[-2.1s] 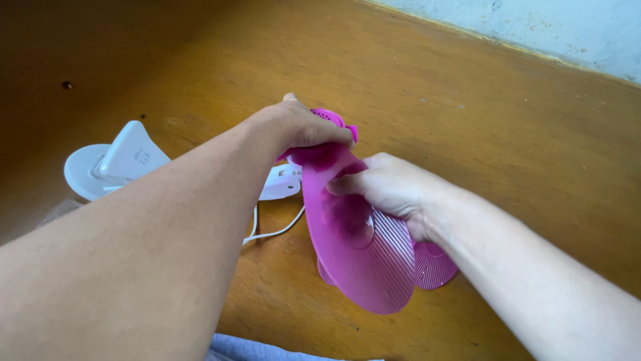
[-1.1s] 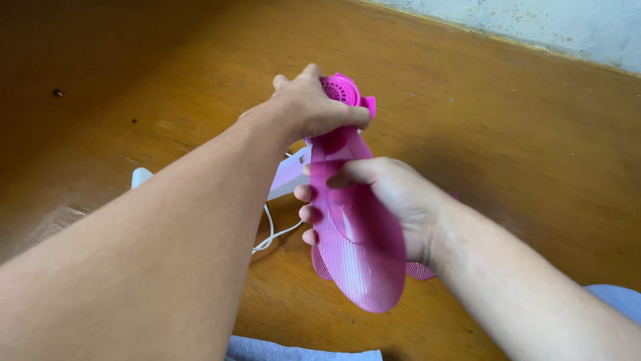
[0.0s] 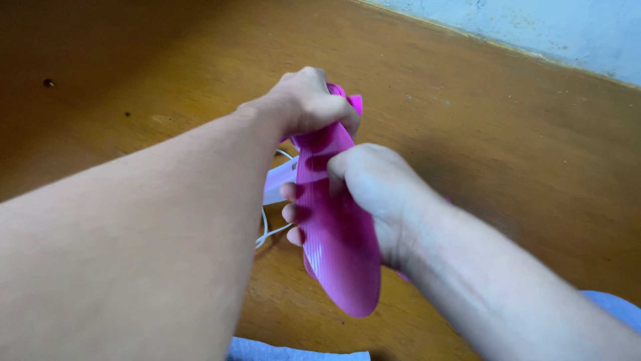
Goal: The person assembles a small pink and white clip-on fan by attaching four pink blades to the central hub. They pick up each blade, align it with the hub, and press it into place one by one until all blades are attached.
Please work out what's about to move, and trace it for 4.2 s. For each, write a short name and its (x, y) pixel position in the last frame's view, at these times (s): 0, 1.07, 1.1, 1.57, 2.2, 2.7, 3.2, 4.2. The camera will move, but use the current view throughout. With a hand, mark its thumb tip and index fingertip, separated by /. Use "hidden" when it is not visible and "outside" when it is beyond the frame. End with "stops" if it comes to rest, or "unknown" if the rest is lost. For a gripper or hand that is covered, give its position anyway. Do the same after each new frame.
pink and white clip-on fan: (280, 178) (282, 188) (283, 188) (294, 182) (290, 192) (294, 191) (348, 61) (309, 64)
translucent pink fan blade: (339, 226) (353, 226) (354, 226) (360, 221) (367, 220) (387, 229) (352, 165) (307, 173)
translucent pink fan blade: hidden hidden hidden hidden (212, 169) (260, 186) (303, 165) (369, 132)
left hand: (350, 129)/(326, 117) (309, 135)/(303, 129) (311, 133)/(304, 129) (302, 137)/(301, 129) (296, 154)/(291, 142) (340, 105)/(347, 103) (293, 19)/(279, 17) (291, 97)/(250, 52)
right hand: (324, 182)/(303, 171) (341, 194)/(315, 160) (340, 195)/(313, 157) (355, 186)/(327, 172) (355, 180)/(325, 183) (359, 189)/(338, 183) (293, 156)/(307, 145) (296, 219)/(341, 162)

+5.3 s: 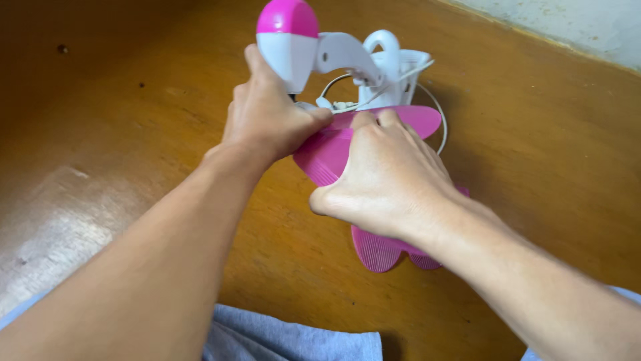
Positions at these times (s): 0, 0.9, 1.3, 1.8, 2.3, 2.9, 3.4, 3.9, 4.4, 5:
pink and white clip-on fan: (330, 52) (315, 78) (315, 78) (279, 91) (298, 110) (291, 121) (291, 109) (314, 112) (325, 124) (316, 137)
translucent pink fan blade: (329, 160) (334, 201) (334, 198) (345, 107) (374, 119) (286, 113) (228, 109) (182, 138) (208, 165) (207, 172)
translucent pink fan blade: (399, 119) (394, 136) (393, 135) (373, 94) (360, 97) (340, 101) (323, 118) (285, 82) (292, 104) (280, 110)
left hand: (330, 112)/(272, 57) (330, 161)/(288, 139) (333, 162)/(288, 140) (308, 136)/(289, 167) (317, 157)/(313, 186) (347, 156)/(327, 128) (247, 131)/(259, 133) (195, 139)/(218, 134) (213, 162)/(232, 162) (271, 161)/(285, 175)
right hand: (333, 199)/(372, 140) (340, 238)/(363, 162) (343, 241)/(366, 168) (377, 139)/outside (371, 115)/(362, 106) (357, 75)/(335, 97) (425, 112)/(373, 144) (400, 130)/(360, 159) (378, 143)/(348, 163) (333, 165)/(313, 168)

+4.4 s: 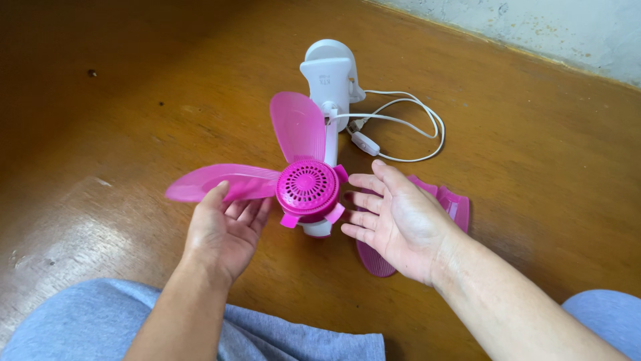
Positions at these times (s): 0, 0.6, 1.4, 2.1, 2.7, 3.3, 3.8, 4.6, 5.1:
pink and white clip-on fan: (329, 145) (320, 157) (310, 146) (310, 172) (279, 181) (245, 162) (278, 137) (278, 120) (282, 125)
translucent pink fan blade: (220, 183) (219, 190) (210, 148) (267, 123) (289, 123) (303, 114) (375, 136) (366, 135) (369, 148)
translucent pink fan blade: (298, 127) (287, 133) (328, 66) (370, 112) (384, 160) (343, 205) (321, 240) (324, 211) (319, 224)
left hand: (225, 181)/(242, 181) (279, 180)/(291, 193) (267, 95)/(300, 125) (305, 149)/(313, 150) (269, 167)/(274, 165) (234, 157)/(248, 180) (290, 135)/(298, 158) (290, 118)/(275, 143) (299, 120)/(285, 139)
right hand: (377, 162)/(351, 181) (336, 183)/(318, 186) (339, 171)/(326, 152) (356, 184)/(341, 170) (409, 155)/(401, 149) (389, 187)/(351, 188) (313, 226)/(303, 232) (315, 205)/(309, 223) (320, 204)/(308, 222)

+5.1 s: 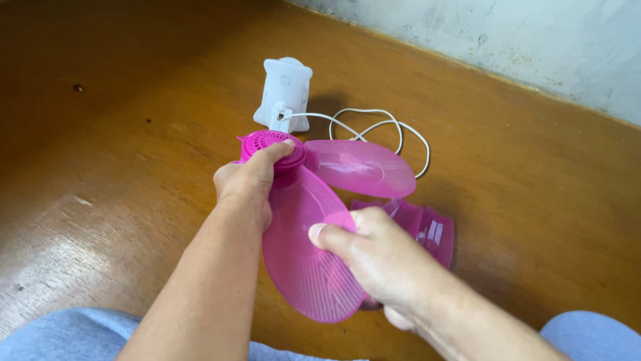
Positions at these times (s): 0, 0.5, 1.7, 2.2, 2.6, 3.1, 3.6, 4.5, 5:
pink and white clip-on fan: (275, 142) (239, 129) (236, 87) (244, 109) (248, 145) (207, 142) (211, 131) (193, 148) (209, 126)
translucent pink fan blade: (361, 167) (322, 129) (249, 137) (251, 158) (253, 173) (218, 176) (221, 181) (188, 243) (167, 283)
translucent pink fan blade: (311, 244) (287, 220) (73, 183) (179, 225) (197, 286) (240, 277) (280, 270) (386, 262) (344, 278)
left hand: (293, 138)/(278, 156) (248, 126)/(239, 142) (255, 116)/(236, 55) (314, 195)/(314, 135) (339, 164)/(303, 154) (305, 115)/(289, 119) (311, 95)/(296, 126) (319, 147)/(292, 150) (330, 158)/(300, 160)
right hand: (312, 224)/(300, 242) (326, 246)/(318, 262) (358, 149)/(332, 167) (354, 138)/(326, 154) (355, 177)/(346, 174) (311, 201)/(294, 193) (284, 214)/(280, 203) (336, 213)/(313, 214) (306, 225)/(298, 216)

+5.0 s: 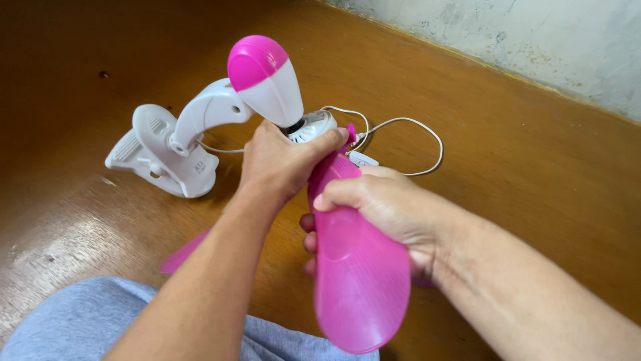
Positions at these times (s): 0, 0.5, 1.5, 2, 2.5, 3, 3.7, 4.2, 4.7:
pink and white clip-on fan: (228, 103) (233, 115) (170, 79) (214, 98) (219, 102) (231, 101) (242, 86) (249, 96) (255, 90)
translucent pink fan blade: (185, 254) (205, 247) hidden hidden hidden hidden (297, 204) (302, 215) (341, 224)
translucent pink fan blade: (357, 256) (351, 278) (459, 194) (368, 231) (449, 234) (484, 265) (470, 289) (481, 246) (481, 246)
left hand: (346, 139)/(315, 142) (347, 151)/(321, 142) (305, 94)/(256, 98) (327, 118)/(302, 119) (336, 121)/(312, 124) (347, 120)/(318, 121) (354, 104)/(322, 105) (361, 108)/(337, 106) (370, 85)/(333, 97)
right hand: (321, 203)/(313, 196) (310, 225)/(309, 236) (421, 155)/(398, 157) (370, 203)/(358, 200) (443, 211)/(442, 208) (471, 238)/(485, 234) (438, 210)/(453, 201) (360, 185)/(346, 198) (335, 186)/(320, 186)

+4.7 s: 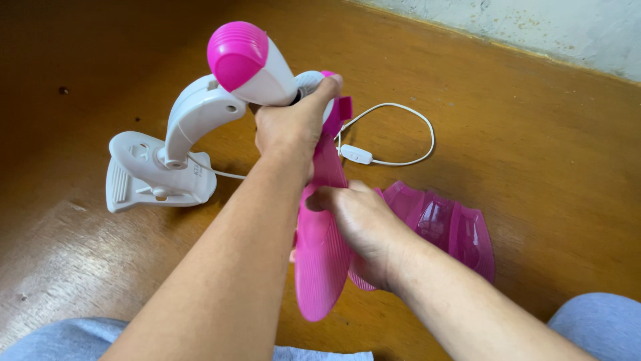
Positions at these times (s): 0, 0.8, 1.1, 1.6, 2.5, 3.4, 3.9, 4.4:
pink and white clip-on fan: (215, 103) (203, 105) (208, 95) (208, 101) (204, 95) (220, 94) (222, 99) (227, 103)
translucent pink fan blade: (322, 236) (338, 227) (332, 219) (356, 222) (357, 196) (376, 198) (382, 214) (382, 227)
left hand: (336, 84)/(302, 100) (330, 87)/(277, 90) (326, 94)/(286, 103) (332, 84)/(260, 106) (338, 86)/(292, 98) (351, 99)/(307, 107) (350, 108)/(303, 109) (363, 117)/(318, 122)
right hand: (311, 196)/(297, 197) (314, 191)/(307, 194) (306, 180)/(283, 188) (327, 180)/(325, 190) (344, 117)/(313, 164) (366, 127)/(328, 160) (349, 151)/(369, 167) (348, 154)/(355, 180)

